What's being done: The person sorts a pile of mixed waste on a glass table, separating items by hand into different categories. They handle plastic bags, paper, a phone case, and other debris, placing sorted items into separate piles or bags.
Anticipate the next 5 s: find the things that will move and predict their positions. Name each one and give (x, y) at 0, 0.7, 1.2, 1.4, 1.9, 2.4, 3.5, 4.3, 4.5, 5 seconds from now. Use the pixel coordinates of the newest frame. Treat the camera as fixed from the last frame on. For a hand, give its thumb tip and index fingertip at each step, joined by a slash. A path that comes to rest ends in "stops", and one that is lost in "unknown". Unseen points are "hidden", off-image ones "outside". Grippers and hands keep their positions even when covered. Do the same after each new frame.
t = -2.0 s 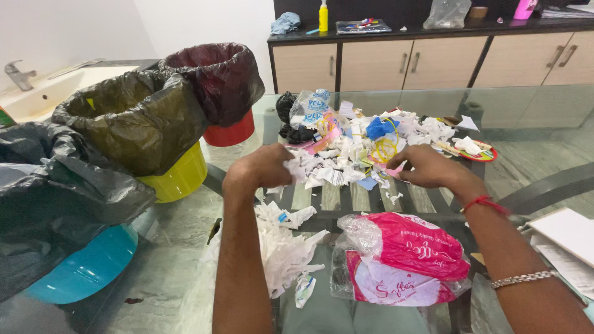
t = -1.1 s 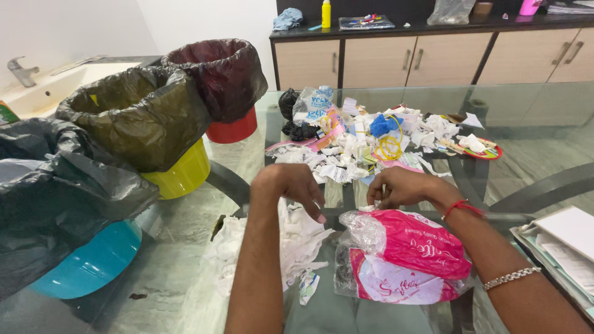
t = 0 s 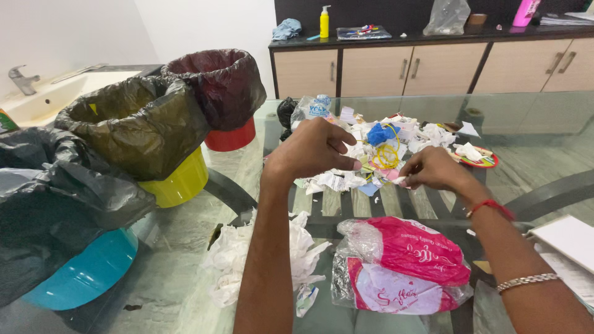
blue plastic bag: (381, 135) (381, 135) (381, 135) (381, 135) (379, 137) (399, 94) (306, 183) (305, 166) (339, 154) (397, 155)
small paper scrap: (399, 180) (359, 151) (337, 153) (297, 174) hidden hidden hidden hidden hidden hidden
left hand: (356, 169)/(349, 144) (361, 147)/(361, 140) (341, 156)/(343, 150) (299, 175)/(302, 169) (291, 236)/(302, 204) (342, 165)/(340, 124) (303, 183)/(306, 159) (302, 168)/(301, 142) (340, 154)/(335, 126) (354, 153)/(358, 132)
right hand: (404, 183)/(403, 177) (364, 151)/(362, 131) (370, 156)/(373, 133) (393, 158)/(394, 131) (388, 164)/(375, 142) (410, 110)/(413, 103) (393, 152)/(391, 136) (391, 145)/(388, 131) (378, 152)/(364, 115) (432, 147)/(417, 137)

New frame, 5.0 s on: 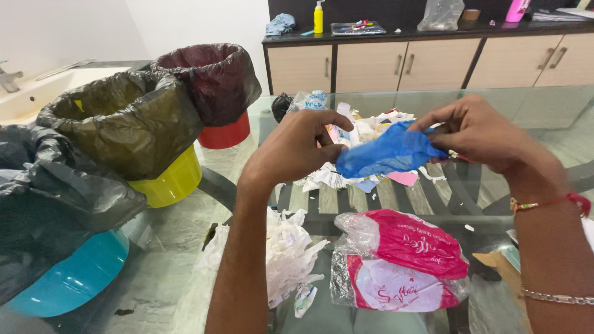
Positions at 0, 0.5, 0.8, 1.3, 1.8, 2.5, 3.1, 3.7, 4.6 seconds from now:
blue plastic bag: (390, 151) (435, 178) (437, 169) (406, 212) (366, 227) stops
bright pink plastic wrapper: (406, 240) (412, 243) (413, 233) (381, 164) (418, 214) (421, 236) stops
long yellow wire: (393, 132) (393, 132) (393, 132) (393, 132) (393, 132) (393, 132) (397, 122) (403, 91) (356, 110)
left hand: (346, 150)/(350, 128) (379, 244)/(387, 191) (370, 229)/(373, 204) (352, 169)/(356, 151) (381, 228)/(398, 199) (395, 217)/(392, 184) (366, 174)/(353, 158) (373, 146)/(340, 106) (341, 95)/(351, 91)
right hand: (426, 143)/(410, 133) (438, 153)/(442, 151) (453, 145)/(450, 139) (434, 207)/(423, 198) (466, 177)/(479, 173) (404, 181)/(385, 158) (407, 148)/(405, 132) (433, 103)/(422, 82) (353, 163)/(354, 148)

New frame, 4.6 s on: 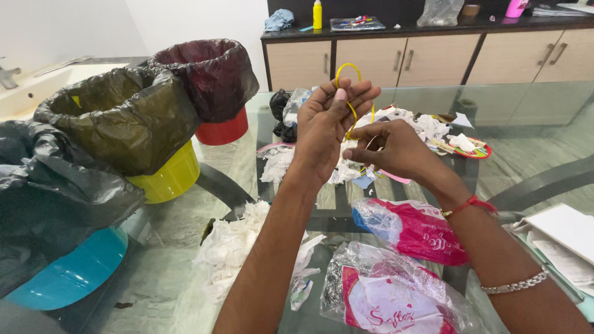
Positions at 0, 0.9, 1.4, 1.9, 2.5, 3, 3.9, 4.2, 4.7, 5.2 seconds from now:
long yellow wire: (354, 100) (359, 100) (381, 109) (361, 101) (380, 107) (406, 113) (560, 186) (569, 233) stops
left hand: (340, 87)/(349, 83) (321, 91)/(321, 90) (373, 143)/(367, 119) (327, 93)/(324, 85) (339, 102)/(349, 95) (350, 114)/(356, 105) (391, 246)/(389, 205) (381, 249)/(384, 207) (375, 236)/(373, 194) (352, 196)/(366, 189)
right hand: (351, 157)/(353, 142) (396, 112)/(399, 105) (396, 99)/(381, 96) (399, 124)/(399, 115) (381, 116)/(400, 82) (445, 132)/(439, 118) (576, 206)/(585, 186) outside (581, 222)/(582, 194) (397, 188)/(385, 168)

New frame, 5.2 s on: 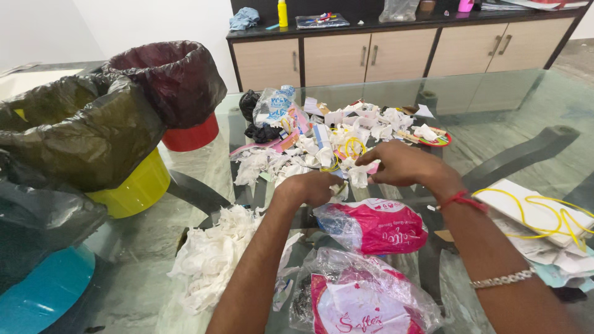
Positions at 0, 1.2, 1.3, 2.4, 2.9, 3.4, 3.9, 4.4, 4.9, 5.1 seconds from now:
coiled yellow wire: (353, 148) (353, 148) (353, 148) (377, 122) (348, 131) (336, 138) (494, 179) (536, 218) (541, 214) (541, 214)
torn white tissue: (358, 172) (339, 133) (328, 136) (278, 209) (278, 209) (278, 209) (278, 209) (278, 209) (289, 213) (280, 216)
small white tissue piece: (336, 192) (313, 227) stops
left hand: (330, 195)/(342, 186) (347, 134)/(342, 125) (335, 137)/(330, 125) (289, 185)/(287, 157) (332, 142)/(319, 125) (333, 128)/(333, 121) (315, 127)/(309, 119) (326, 173)/(325, 155) (297, 206)/(292, 192) (276, 214)/(271, 200)
right hand: (371, 183)/(358, 164) (360, 135)/(356, 128) (362, 135)/(358, 129) (381, 131)/(377, 120) (364, 128)/(360, 119) (349, 136)/(347, 122) (496, 186)/(504, 171) (511, 220)/(512, 196) (375, 188)/(371, 176) (352, 203)/(341, 195)

